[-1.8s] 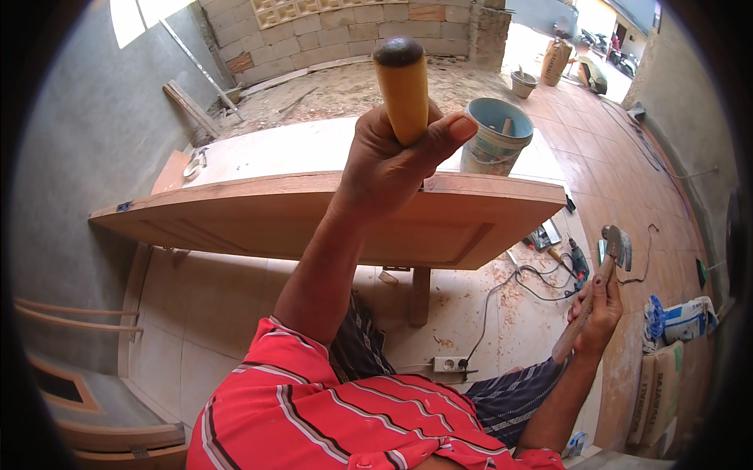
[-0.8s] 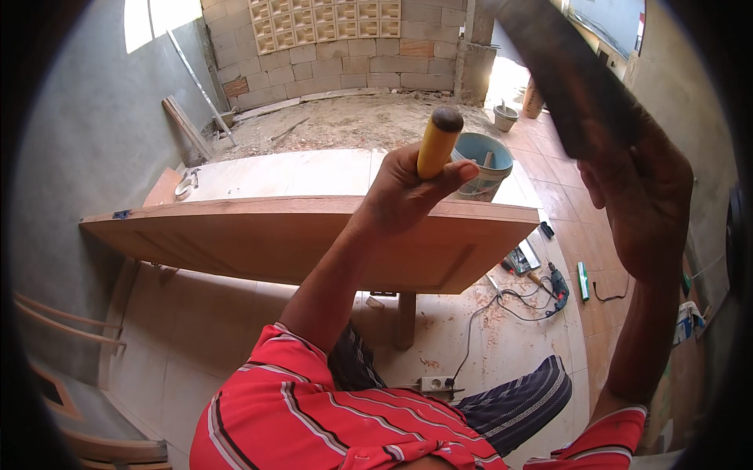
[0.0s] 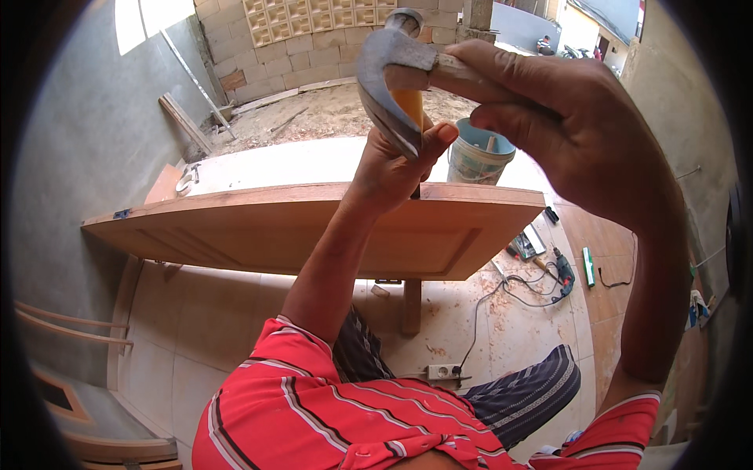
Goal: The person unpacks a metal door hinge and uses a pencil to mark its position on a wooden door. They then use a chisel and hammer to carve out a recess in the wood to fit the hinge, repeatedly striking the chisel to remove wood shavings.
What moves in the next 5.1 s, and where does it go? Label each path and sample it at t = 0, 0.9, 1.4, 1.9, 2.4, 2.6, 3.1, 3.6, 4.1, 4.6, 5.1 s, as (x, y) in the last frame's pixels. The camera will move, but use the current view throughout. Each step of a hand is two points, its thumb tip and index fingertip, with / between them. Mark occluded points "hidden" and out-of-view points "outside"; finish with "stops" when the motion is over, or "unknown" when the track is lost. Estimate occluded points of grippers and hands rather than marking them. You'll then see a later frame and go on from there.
yellow-handled wood chisel: (409, 117) (339, 66) (389, 85) (411, 98) (399, 94) (399, 95) (401, 96) (407, 98) (413, 98) stops
claw hammer with wooden handle: (445, 73) (612, 257) (597, 281) (594, 283) (586, 278) (585, 278) (583, 280) (579, 281) (577, 281) (581, 246) (558, 42)
left hand: (447, 130)/(433, 149) (351, 40)/(369, 52) (413, 63)/(413, 79) (439, 85)/(437, 95) (427, 78)/(424, 85) (428, 79)/(424, 86) (431, 81)/(425, 87) (440, 84)/(434, 88) (445, 85)/(436, 89) stops
right hand: (500, 87)/(477, 21) (611, 261)/(605, 253) (592, 284)/(591, 276) (588, 285)/(586, 278) (583, 279)/(578, 278) (582, 279)/(577, 278) (580, 280)/(578, 274) (577, 279)/(575, 275) (575, 278)/(573, 276) (578, 246)/(571, 242) (544, 22)/(538, 6)

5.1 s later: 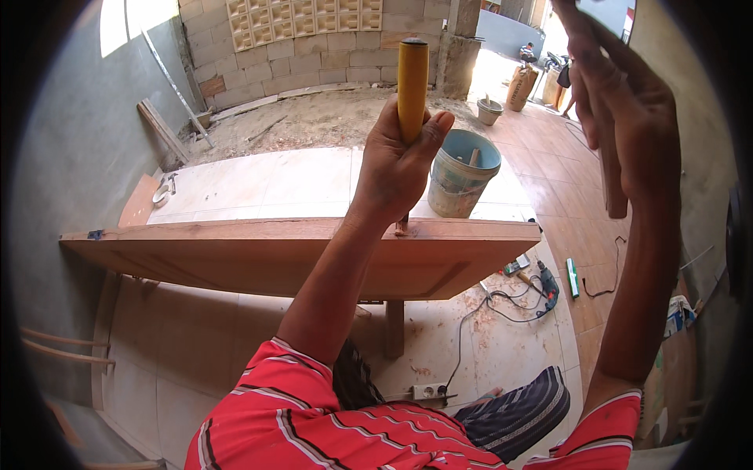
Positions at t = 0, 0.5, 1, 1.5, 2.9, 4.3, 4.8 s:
yellow-handled wood chisel: (411, 127) (414, 129) (421, 133) (412, 130) (386, 197) (521, 209) (516, 202)
claw hammer with wooden handle: (592, 76) (565, 98) (503, 68) (580, 106) (603, 289) (582, 284) (576, 282)
left hand: (450, 120)/(440, 120) (457, 118)/(444, 124) (459, 121)/(445, 128) (447, 114)/(435, 122) (401, 218)/(390, 207) (536, 213)/(520, 205) (533, 205)/(513, 201)
right hand: (583, 53)/(570, 29) (486, 22)/(476, 10) (488, 54)/(476, 37) (486, 28)/(476, 21) (605, 287)/(600, 276) (582, 282)/(577, 278) (575, 279)/(571, 275)

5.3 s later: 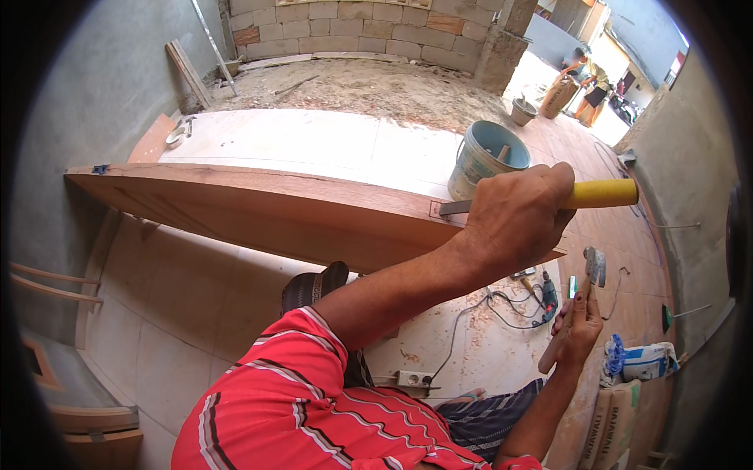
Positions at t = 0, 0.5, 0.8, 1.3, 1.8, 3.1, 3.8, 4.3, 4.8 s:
yellow-handled wood chisel: (553, 197) (551, 204) (550, 203) (549, 204) (546, 206) (565, 246) (556, 220) (555, 207) (553, 204)
claw hammer with wooden handle: (582, 294) (635, 243) (673, 250) (630, 243) (636, 252) (601, 317) (592, 315) (628, 291) (673, 244)
left hand: (570, 203)/(553, 197) (568, 208)/(552, 200) (566, 208)/(551, 201) (564, 209)/(551, 200) (562, 210)/(550, 204) (580, 250)/(569, 235) (567, 229)/(556, 217) (573, 212)/(556, 205) (570, 207)/(552, 201)
right hand: (584, 292)/(580, 282) (641, 252)/(631, 252) (665, 252)/(652, 245) (633, 251)/(623, 247) (638, 254)/(630, 231) (603, 318)/(592, 321) (595, 317)/(582, 324) (627, 298)/(613, 298) (670, 250)/(662, 223)

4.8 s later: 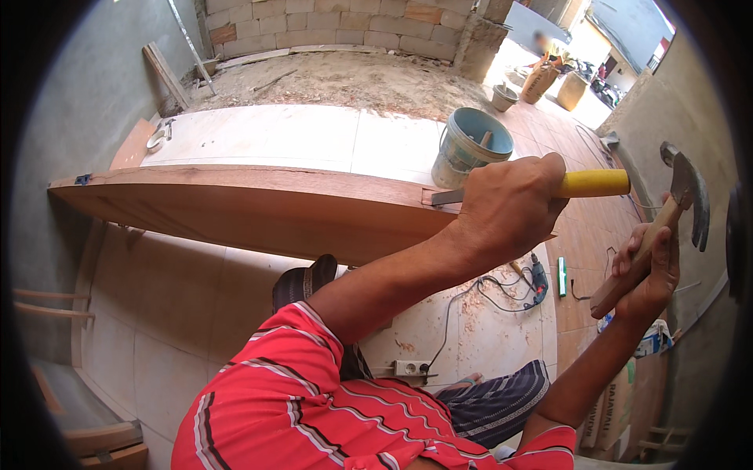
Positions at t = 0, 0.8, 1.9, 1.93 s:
yellow-handled wood chisel: (544, 188) (542, 182) (531, 206) (532, 208)
claw hammer with wooden handle: (664, 223) (638, 204) (619, 236) (619, 236)
left hand: (561, 190)/(543, 185) (555, 184)/(542, 178) (547, 213)/(541, 201) (547, 215)/(541, 203)
right hand: (661, 230)/(652, 204) (638, 203)/(623, 202) (622, 239)/(619, 214) (622, 241)/(618, 215)

